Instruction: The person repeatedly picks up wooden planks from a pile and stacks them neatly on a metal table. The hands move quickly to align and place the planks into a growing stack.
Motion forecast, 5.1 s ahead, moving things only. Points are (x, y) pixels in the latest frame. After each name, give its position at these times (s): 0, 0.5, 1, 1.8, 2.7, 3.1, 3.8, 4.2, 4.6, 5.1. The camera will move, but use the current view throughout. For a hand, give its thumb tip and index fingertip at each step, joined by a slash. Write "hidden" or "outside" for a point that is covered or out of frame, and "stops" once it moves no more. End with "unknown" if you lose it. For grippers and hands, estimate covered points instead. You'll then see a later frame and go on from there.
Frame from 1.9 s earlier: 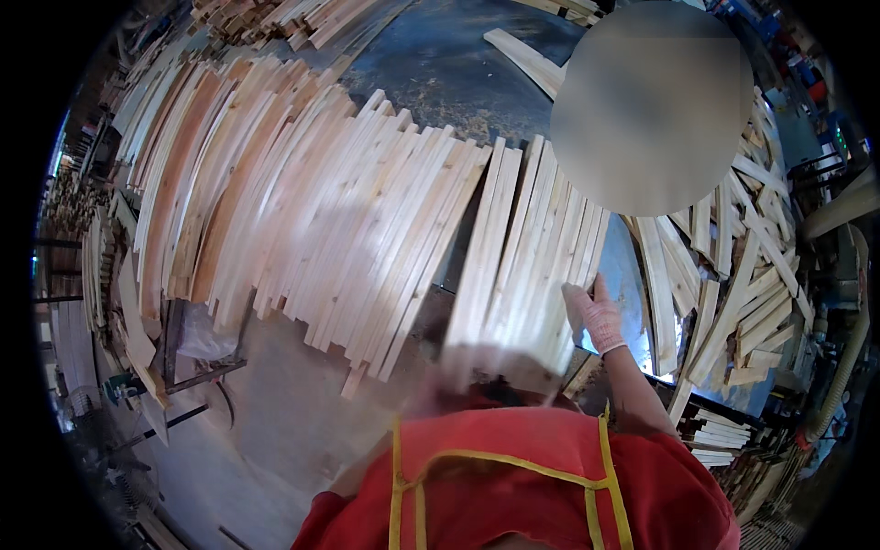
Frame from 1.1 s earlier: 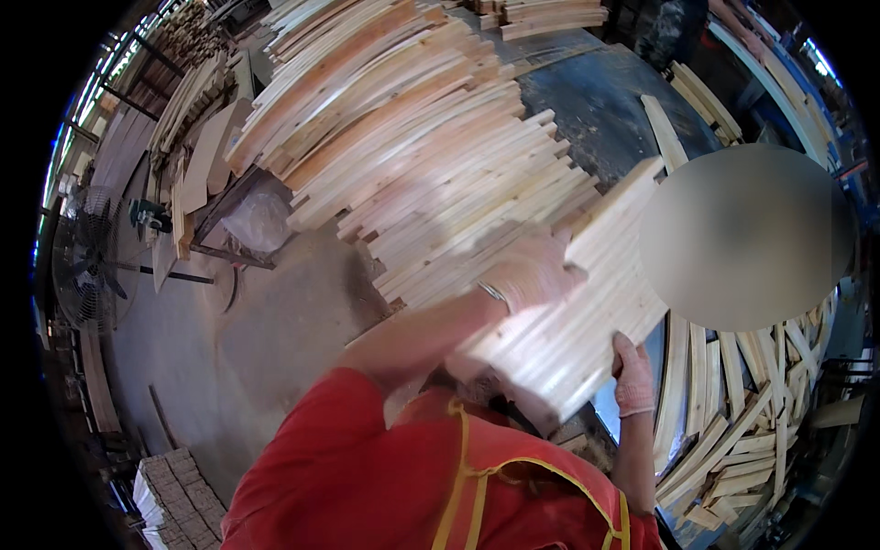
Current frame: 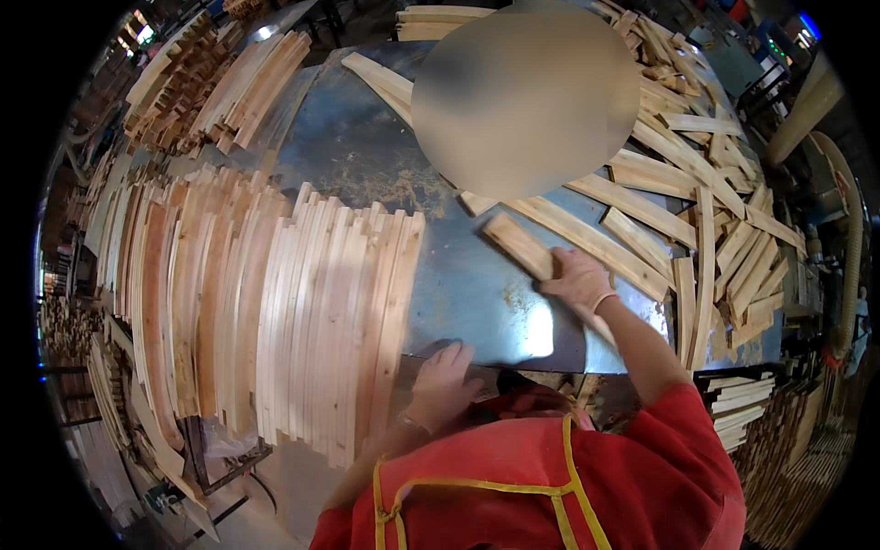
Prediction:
tan wooden plank: (546, 271) (448, 274) hidden hidden hidden hidden hidden hidden hidden hidden
pale wooden plank: hidden (546, 148) (510, 296) hidden hidden hidden hidden hidden hidden hidden
wide pale plank: (639, 245) (639, 245) (639, 245) (693, 304) (692, 314) (437, 305) hidden hidden hidden hidden
pale wooden plank: (683, 313) (683, 313) (683, 313) (683, 313) (666, 334) (651, 310) (447, 261) (438, 264) (438, 277) (435, 273)
straight tan plank: hidden hidden hidden hidden (458, 175) (458, 175) (442, 140) (455, 157) (474, 268) (447, 290)
left hand: (481, 384)/(470, 343) (419, 339)/(408, 300) (471, 320)/(460, 290) (506, 329)/(516, 284) (585, 354)/(596, 312) (427, 404)/(408, 380) (439, 357)/(427, 331) (435, 355)/(426, 333) (443, 354)/(422, 319) (442, 352)/(425, 312)
right hand: (539, 287)/(553, 254) (475, 198)/(482, 178) (499, 330)/(511, 292) (668, 334)/(676, 309) (660, 389)/(682, 360) (643, 366)/(657, 335) (469, 210)/(469, 205) (463, 176)/(463, 164) (462, 351)/(464, 336) (628, 253)/(646, 239)

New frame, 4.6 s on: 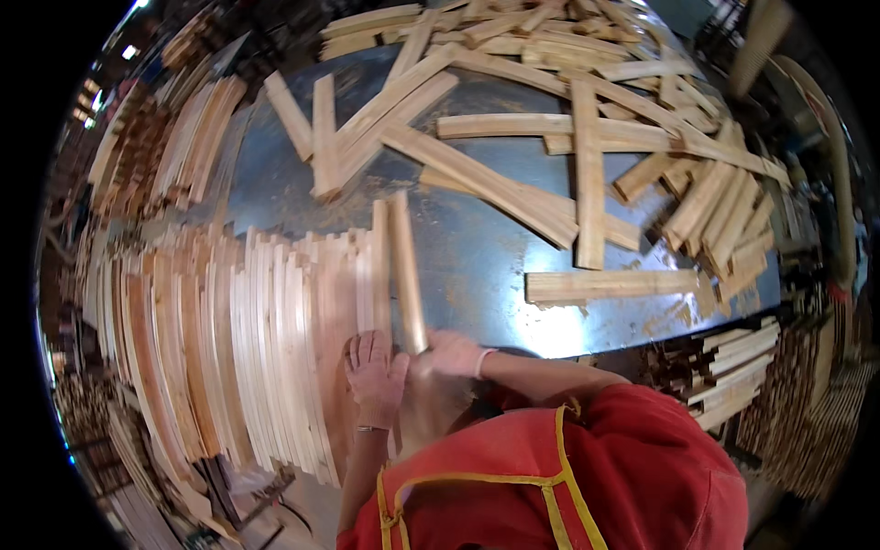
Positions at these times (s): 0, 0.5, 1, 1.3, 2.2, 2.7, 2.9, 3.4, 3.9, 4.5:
straight tan plank: (408, 275) (390, 301) (391, 317) (391, 317) hidden hidden hidden hidden hidden hidden
yellowish wooden plank: (588, 172) (586, 171) (527, 159) (319, 144) stops
long tan plank: (478, 186) (478, 186) (478, 186) (459, 166) (412, 291) hidden hidden hidden hidden hidden
pinkish wooden plank: (612, 286) (612, 286) (612, 286) (612, 286) (595, 316) (508, 197) (447, 255) (414, 321) (414, 321) hidden
pale wooden plank: hidden hidden hidden hidden (684, 251) (684, 251) (651, 274) (603, 301) (434, 307) hidden
long tan plank: (536, 203) (536, 203) (536, 203) (536, 203) (536, 203) (536, 203) (536, 203) (536, 203) (498, 249) (450, 276)
left hand: (401, 362)/(375, 332) (401, 360)/(376, 325) (493, 303)/(467, 267) (481, 321)/(454, 290) (441, 350)/(424, 314) (534, 290)/(513, 271) (459, 334)/(437, 309) (485, 379)/(449, 334) (430, 362)/(407, 337) (470, 326)/(445, 308)
right hand: (413, 358)/(418, 342) (580, 223)/(599, 203) (529, 200)/(546, 165) (471, 214)/(475, 174) (600, 323)/(591, 294) (549, 258)/(561, 210) (624, 278)/(646, 247) (605, 305)/(624, 270) (491, 282)/(503, 242) (560, 179)/(556, 149)

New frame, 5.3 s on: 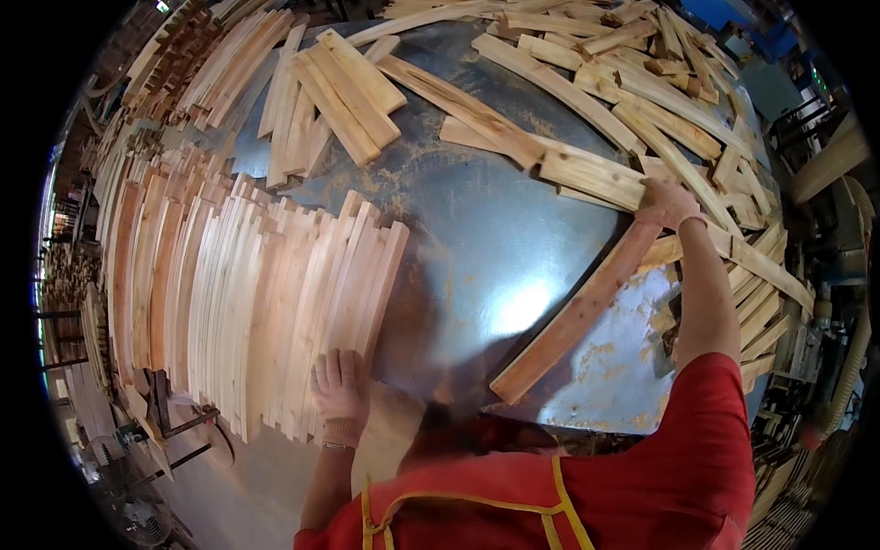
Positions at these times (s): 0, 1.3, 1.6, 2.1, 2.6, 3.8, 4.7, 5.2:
reddish wooden plank: (584, 305) (414, 361) (395, 324) hidden hidden hidden hidden hidden
tan wooden plank: hidden (643, 311) (641, 310) (566, 321) (488, 359) (403, 331) hidden hidden
yellowish wooden plank: hidden hidden (725, 252) (627, 283) (608, 283) (546, 352) (483, 308) (203, 369)
tan wooden plank: hidden hidden hidden hidden (733, 280) (718, 240) (688, 276) (669, 296)
left hand: (360, 374)/(346, 353) (401, 368)/(384, 330) (396, 353)/(377, 312) (506, 386)/(500, 333) (440, 451)/(441, 423) (512, 395)/(497, 345) (452, 398)/(413, 355) (222, 359)/(224, 343)
right hand: (637, 220)/(649, 185) (411, 385)/(420, 369) (616, 316)/(636, 311) (637, 290)/(636, 249) (622, 279)/(604, 270) (667, 254)/(676, 215) (464, 303)/(478, 254) (518, 326)/(523, 287)

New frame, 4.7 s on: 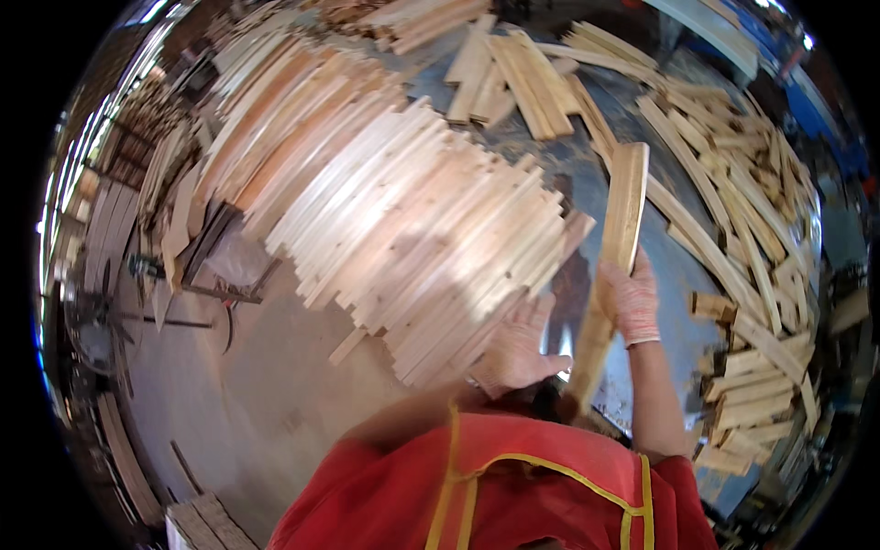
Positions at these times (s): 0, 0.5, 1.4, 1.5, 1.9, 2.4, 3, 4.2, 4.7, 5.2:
yellowish wooden plank: (612, 268) (368, 192) hidden hidden hidden hidden hidden hidden hidden hidden
tan wooden plank: (740, 318) (724, 327) (665, 321) (655, 313) (582, 282) (579, 253) hidden hidden hidden hidden
pale wooden plank: hidden hidden (731, 301) (715, 289) (597, 305) (555, 284) (538, 286) hidden hidden hidden
brown wooden plank: (594, 121) (594, 121) (594, 121) (594, 121) (594, 121) (599, 136) (740, 148) hidden hidden hidden
pale wooden plank: hidden hidden hidden hidden hidden (755, 312) (755, 312) (702, 330) (670, 311) (616, 314)
pale wooden plank: hidden hidden hidden hidden hidden hidden hidden (790, 337) (753, 283) (661, 325)
left hand: (547, 340)/(537, 288) (344, 217)/(348, 210) (570, 379)/(570, 340) (569, 376)/(566, 346) (535, 348)/(528, 328) (524, 327)/(531, 298) (510, 321)/(516, 298) (521, 329)/(532, 294) (578, 376)/(586, 327) (557, 391)/(550, 373)
right hand: (596, 261)/(612, 237) (609, 311)/(621, 285) (735, 321)/(745, 293) (723, 318)/(732, 289) (597, 296)/(602, 309) (604, 199)/(619, 186) (743, 173)/(741, 163) (655, 358)/(648, 330) (744, 302)/(753, 281) (632, 352)/(641, 338)

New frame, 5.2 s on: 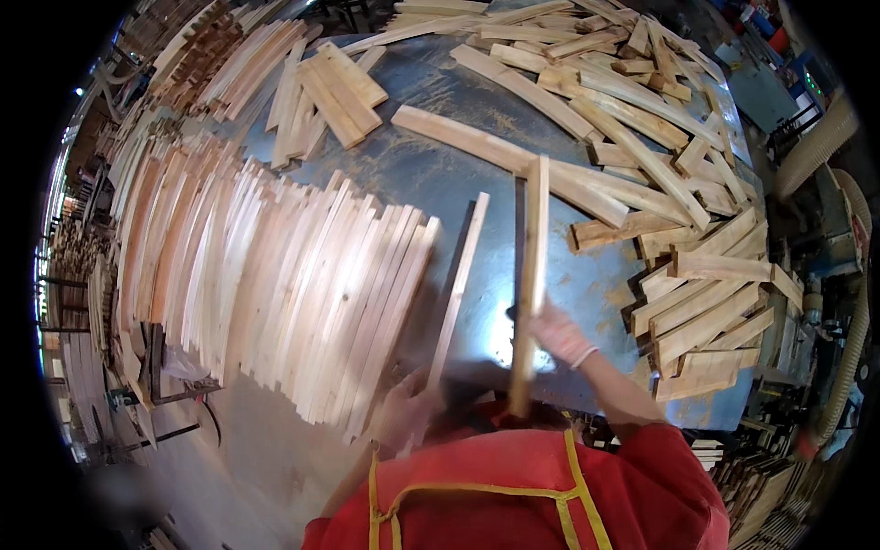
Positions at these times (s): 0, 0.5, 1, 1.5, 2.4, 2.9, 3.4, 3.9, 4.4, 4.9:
pale wooden plank: (457, 296) (416, 279) hidden hidden hidden hidden hidden hidden hidden hidden
pale wooden plank: (529, 282) (428, 279) hidden hidden hidden hidden hidden hidden hidden hidden
long pinkish plank: (516, 158) (516, 158) (482, 241) (394, 253) hidden hidden hidden hidden hidden hidden
tan wooden plank: hidden hidden hidden hidden hidden (668, 201) (566, 179) (636, 217) (443, 343) (447, 311)
pale wooden plank: (633, 195) (633, 195) (633, 195) (633, 195) (633, 195) (633, 195) (529, 174) (498, 227) (469, 257) (551, 237)
left hand: (441, 388)/(437, 369) (415, 365)/(402, 329) (474, 331)/(465, 307) (396, 319)/(381, 303) (364, 371)/(345, 336) (457, 379)/(453, 355) (461, 392)/(450, 355) (329, 432)/(303, 420) (363, 425)/(326, 407) (442, 341)/(435, 315)
right hand: (519, 318)/(535, 295) (485, 255)/(486, 237) (534, 291)/(522, 260) (662, 228)/(668, 194) (483, 305)/(488, 285) (644, 211)/(655, 173) (604, 206)/(591, 161) (622, 194)/(621, 182) (456, 338)/(467, 308) (543, 249)/(550, 242)

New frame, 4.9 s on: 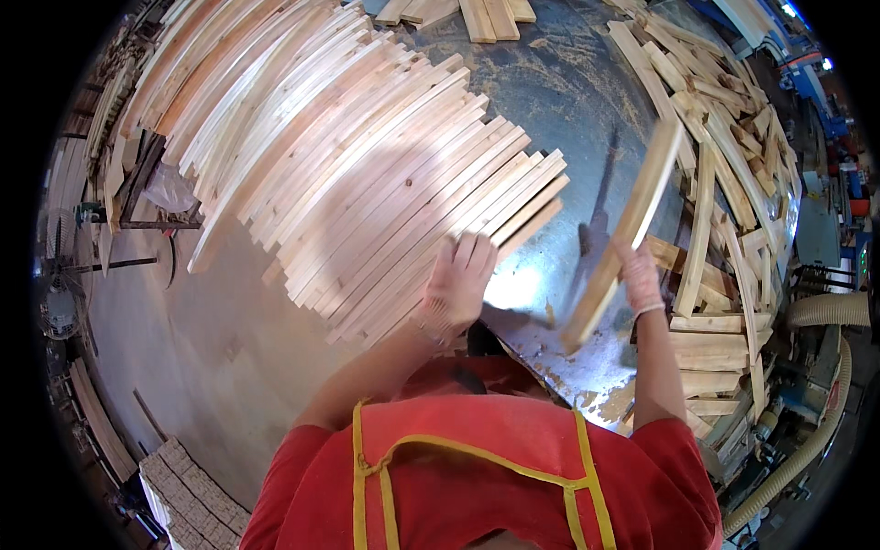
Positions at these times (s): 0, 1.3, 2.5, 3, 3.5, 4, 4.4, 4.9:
bundle of pale and pink planks: (454, 254) (503, 238) (395, 174) (390, 173) (390, 173) (371, 169) (352, 150) (352, 150)
pinkish wooden plank: hidden hidden hidden (305, 63) (218, 49) (213, 88) (236, 58) (236, 58)
left hand: (481, 275)/(488, 247) (478, 248)/(443, 228) (298, 141)/(308, 122) (331, 161)/(329, 130) (299, 67)/(295, 82) (274, 110)/(266, 84) (267, 127)/(251, 91) (226, 218)/(197, 193)
right hand: (612, 239)/(615, 236) (523, 263)/(537, 263) (398, 192)/(410, 178) (412, 40)/(434, 26) (502, 135)/(527, 135) (397, 211)/(450, 206) (502, 185)/(525, 165) (644, 168)/(673, 153)

